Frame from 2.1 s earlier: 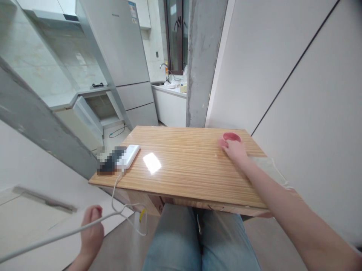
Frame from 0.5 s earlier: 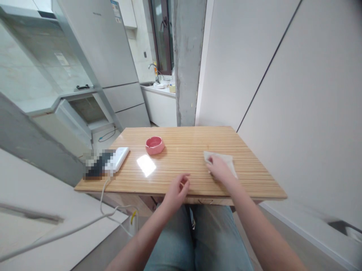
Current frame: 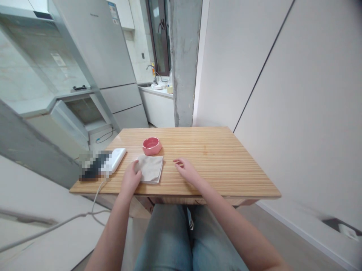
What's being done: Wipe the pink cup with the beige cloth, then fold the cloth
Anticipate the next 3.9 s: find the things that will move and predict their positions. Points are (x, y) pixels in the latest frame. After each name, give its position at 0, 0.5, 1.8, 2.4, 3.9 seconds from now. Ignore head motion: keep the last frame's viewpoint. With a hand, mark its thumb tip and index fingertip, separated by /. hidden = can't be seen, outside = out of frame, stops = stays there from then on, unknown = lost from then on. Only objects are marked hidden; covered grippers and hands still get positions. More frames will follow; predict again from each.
pink cup: (152, 146) (152, 146) (154, 143) (190, 147) (190, 152)
beige cloth: (149, 169) (152, 169) (152, 169) (152, 169) (159, 167)
left hand: (139, 171)/(139, 161) (193, 155)/(195, 152) (158, 147)/(154, 146) (195, 155)/(195, 155) (151, 158)/(149, 161)
right hand: (176, 166)/(172, 163) (196, 151)/(193, 147) (198, 152)/(195, 149) (201, 146)/(199, 140) (207, 145)/(204, 141)

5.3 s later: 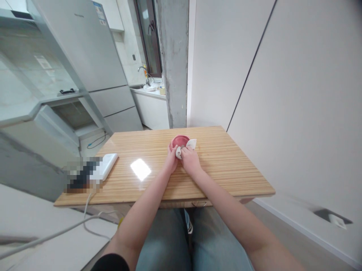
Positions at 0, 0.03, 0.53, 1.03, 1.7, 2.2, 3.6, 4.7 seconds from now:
beige cloth: (187, 148) (186, 148) (185, 149) (179, 152) (182, 152) (185, 152) stops

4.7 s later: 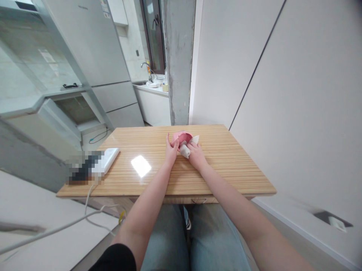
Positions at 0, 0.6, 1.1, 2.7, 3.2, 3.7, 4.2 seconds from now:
beige cloth: (187, 148) (190, 148) (191, 147) (195, 143) (192, 142) (191, 143) (188, 142)
left hand: (179, 139)/(169, 135) (185, 142)/(170, 134) (186, 143)/(173, 134) (178, 139)/(178, 139) unknown
right hand: (186, 151)/(183, 146) (186, 151)/(182, 147) (187, 150)/(184, 147) (192, 146)/(195, 135) (188, 149)/(191, 136) (188, 150)/(189, 137) (187, 151)/(186, 138)

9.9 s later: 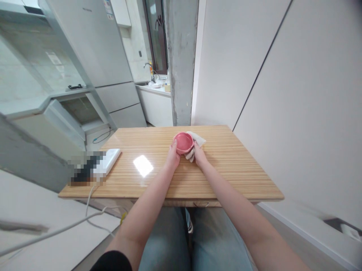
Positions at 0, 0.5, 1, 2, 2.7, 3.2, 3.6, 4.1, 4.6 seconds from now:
pink cup: hidden (182, 143) (183, 144) (177, 139) (214, 138) (233, 141) stops
beige cloth: (195, 145) (195, 147) (194, 151) (187, 157) (187, 151) (187, 151) (187, 151) (186, 151) (183, 149)
right hand: (195, 139)/(190, 144) (193, 141)/(190, 140) (192, 141)/(189, 141) (189, 145)/(193, 142) (222, 139)/(222, 136) (242, 140)/(241, 138) (241, 141)/(238, 141) (195, 154)/(197, 145) (206, 145)/(209, 139)

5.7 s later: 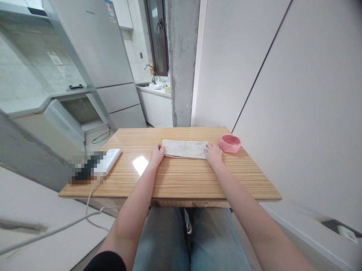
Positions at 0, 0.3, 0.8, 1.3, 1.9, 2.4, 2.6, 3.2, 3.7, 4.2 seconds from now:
pink cup: (230, 143) (230, 143) (230, 143) (230, 143) (230, 143) (230, 143) (230, 143) (230, 143) (230, 143) (211, 141)
beige cloth: (185, 149) (185, 150) (177, 149) (184, 150) (190, 153) (241, 164) (248, 167) stops
left hand: (164, 147)/(163, 149) (164, 148)/(161, 153) (158, 142)/(155, 138) (197, 157)/(200, 154) (180, 150)/(181, 153) (185, 155)/(185, 158) (185, 155)/(186, 158) (185, 157)/(188, 152) (185, 157)/(186, 157) (188, 155)/(189, 147)
right hand: (205, 150)/(206, 146) (207, 150)/(204, 147) (197, 154)/(196, 150) (198, 153)/(194, 150) (186, 160)/(188, 160) (234, 165)/(239, 160) (217, 155)/(216, 150) (184, 154)/(182, 154) (216, 142)/(218, 136) (208, 149)/(209, 147)

